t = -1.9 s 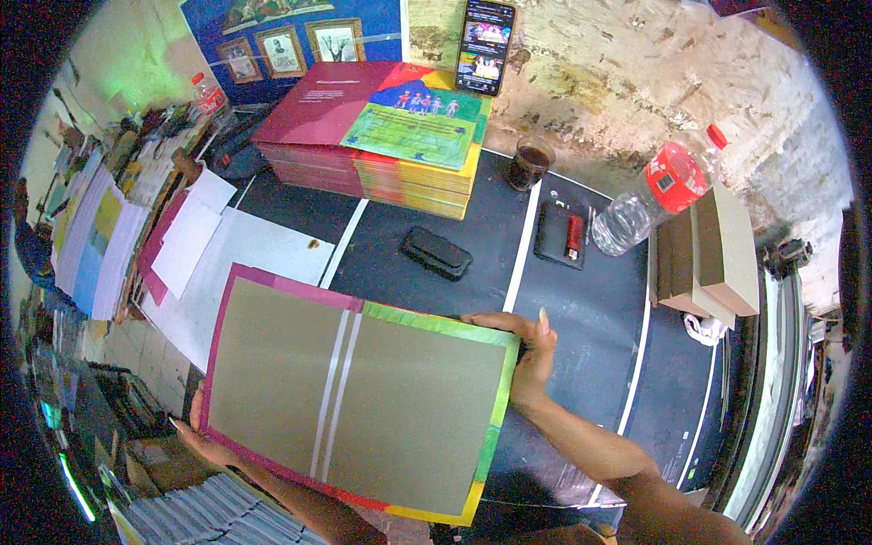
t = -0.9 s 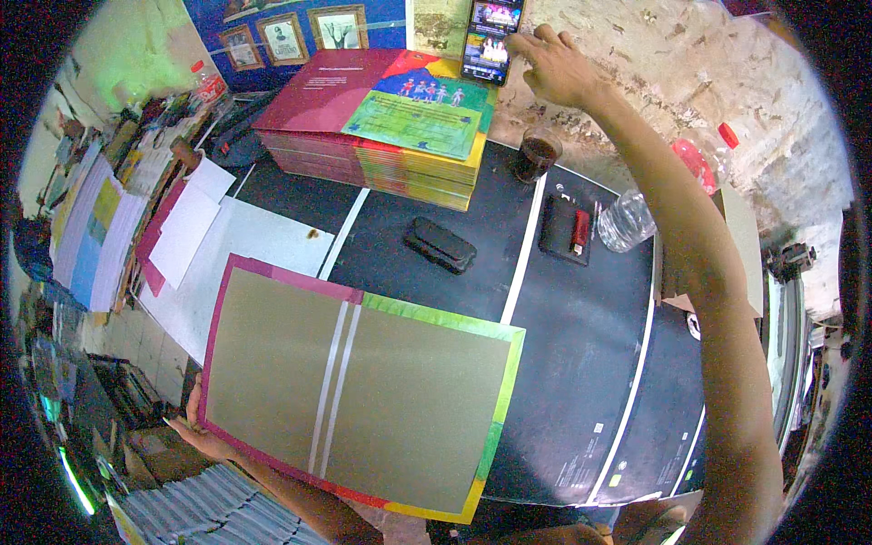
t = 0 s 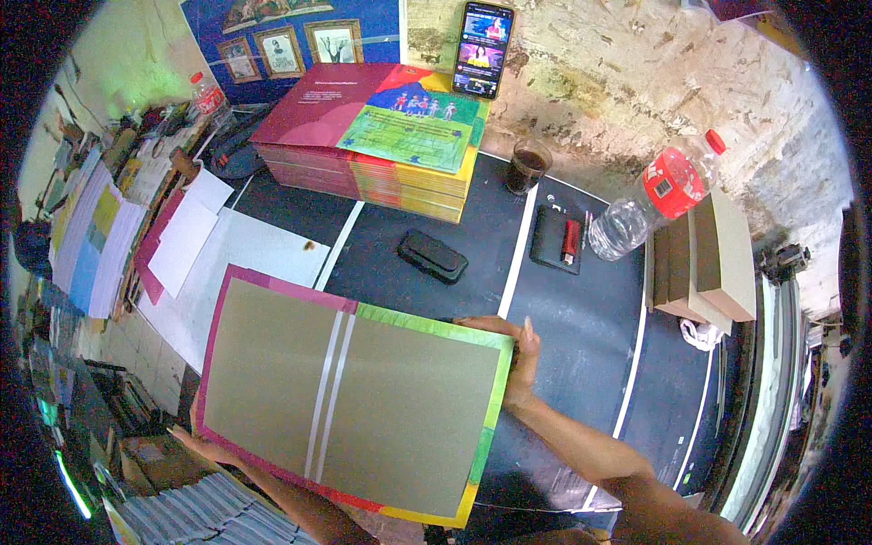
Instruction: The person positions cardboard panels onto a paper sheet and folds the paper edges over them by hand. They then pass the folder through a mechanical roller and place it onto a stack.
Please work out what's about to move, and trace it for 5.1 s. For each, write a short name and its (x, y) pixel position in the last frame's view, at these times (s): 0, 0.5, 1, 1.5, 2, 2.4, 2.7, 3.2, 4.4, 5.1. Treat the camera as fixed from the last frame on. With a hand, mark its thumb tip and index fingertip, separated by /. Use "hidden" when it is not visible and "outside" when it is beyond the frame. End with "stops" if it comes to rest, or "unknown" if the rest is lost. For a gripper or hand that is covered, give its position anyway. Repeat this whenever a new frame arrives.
left hand: (174, 429)/(190, 394) (176, 428)/(192, 394) (173, 416)/(189, 386) (177, 423)/(190, 387) (178, 436)/(181, 388) (243, 464)/(241, 419) (260, 466)/(250, 424) (276, 468)/(253, 429) (258, 395)/(218, 349) (153, 372)/(175, 341)
right hand: (527, 325)/(465, 327) (516, 314)/(467, 324) (523, 311)/(465, 324) (526, 314)/(451, 322) (522, 316)/(453, 325) (490, 280)/(444, 315) (454, 289)/(411, 315) (439, 358)/(406, 310) (413, 380)/(416, 303) (434, 376)/(426, 316)

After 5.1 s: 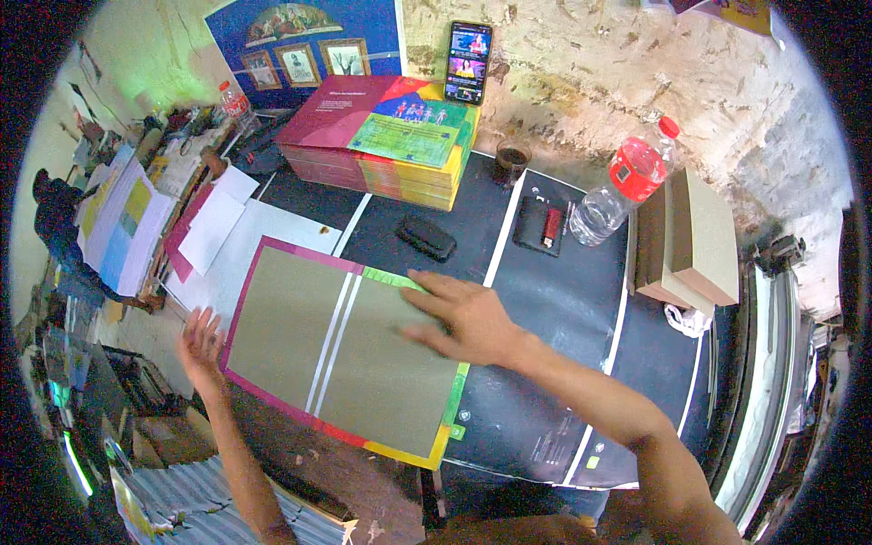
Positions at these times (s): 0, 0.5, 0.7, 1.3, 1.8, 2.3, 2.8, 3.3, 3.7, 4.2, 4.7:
left hand: (177, 336)/(198, 313) (187, 373)/(214, 343) (188, 377)/(212, 346) (198, 388)/(185, 384) (210, 389)/(213, 366) (213, 388)/(221, 364) (194, 338)/(218, 331) (180, 355)/(206, 329) (189, 392)/(197, 365) (195, 379)/(207, 352) unknown
right hand: (414, 330)/(411, 283) (501, 274)/(441, 290) (503, 274)/(441, 291) (504, 281)/(441, 291) (503, 276)/(440, 289) (504, 280)/(444, 290) (468, 391)/(478, 339) (498, 390)/(486, 336) (515, 289)/(444, 292) (511, 280)/(445, 290) (499, 102)/(497, 72)

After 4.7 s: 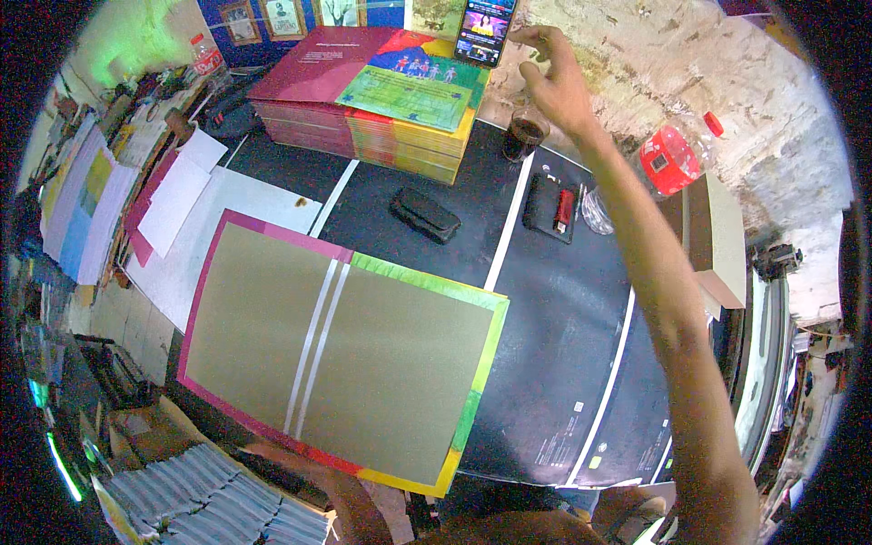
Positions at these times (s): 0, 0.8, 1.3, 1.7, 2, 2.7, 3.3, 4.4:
right hand: (528, 68)/(529, 36) (530, 37)/(522, 12) (499, 264)/(449, 279) (482, 270)/(453, 269) (413, 326)/(428, 245) (409, 338)/(421, 256) (410, 338)/(418, 257) (467, 341)/(477, 285)

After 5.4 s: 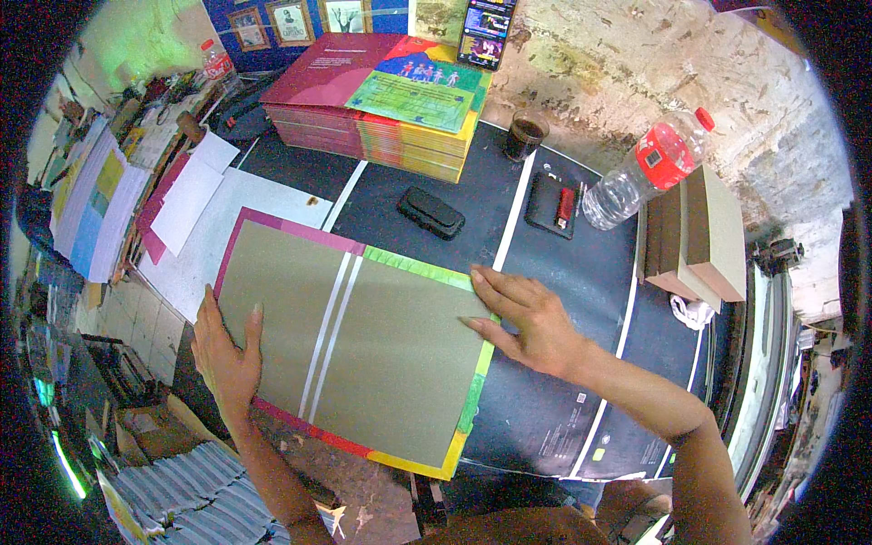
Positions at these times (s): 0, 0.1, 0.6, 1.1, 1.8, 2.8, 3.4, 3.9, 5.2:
left hand: (244, 311)/(204, 287) (234, 313)/(196, 291) (165, 362)/(187, 328) (387, 441)/(340, 362) (343, 420)/(308, 363) (233, 298)/(214, 309) stops
right hand: (473, 328)/(475, 280) (476, 324)/(475, 280) (523, 266)/(459, 271) (449, 303)/(474, 240) (422, 344)/(452, 261) (523, 81)/(500, 49) (531, 60)/(509, 36) (519, 65)/(492, 37) (505, 76)/(503, 53)

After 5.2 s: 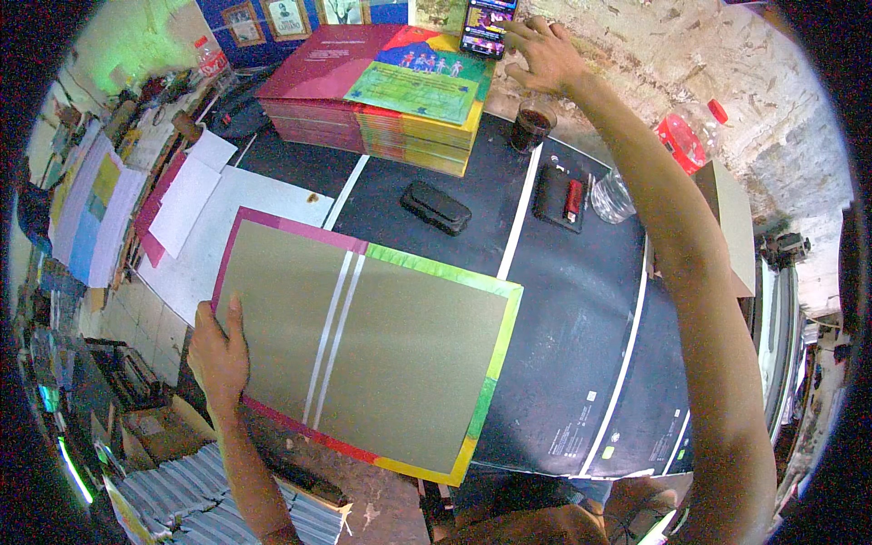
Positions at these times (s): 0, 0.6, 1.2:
left hand: (232, 301)/(213, 310) (232, 293)/(211, 285) (217, 205)/(198, 178)
right hand: (513, 65)/(511, 42) (628, 335)/(636, 302) (605, 543)/(608, 538)

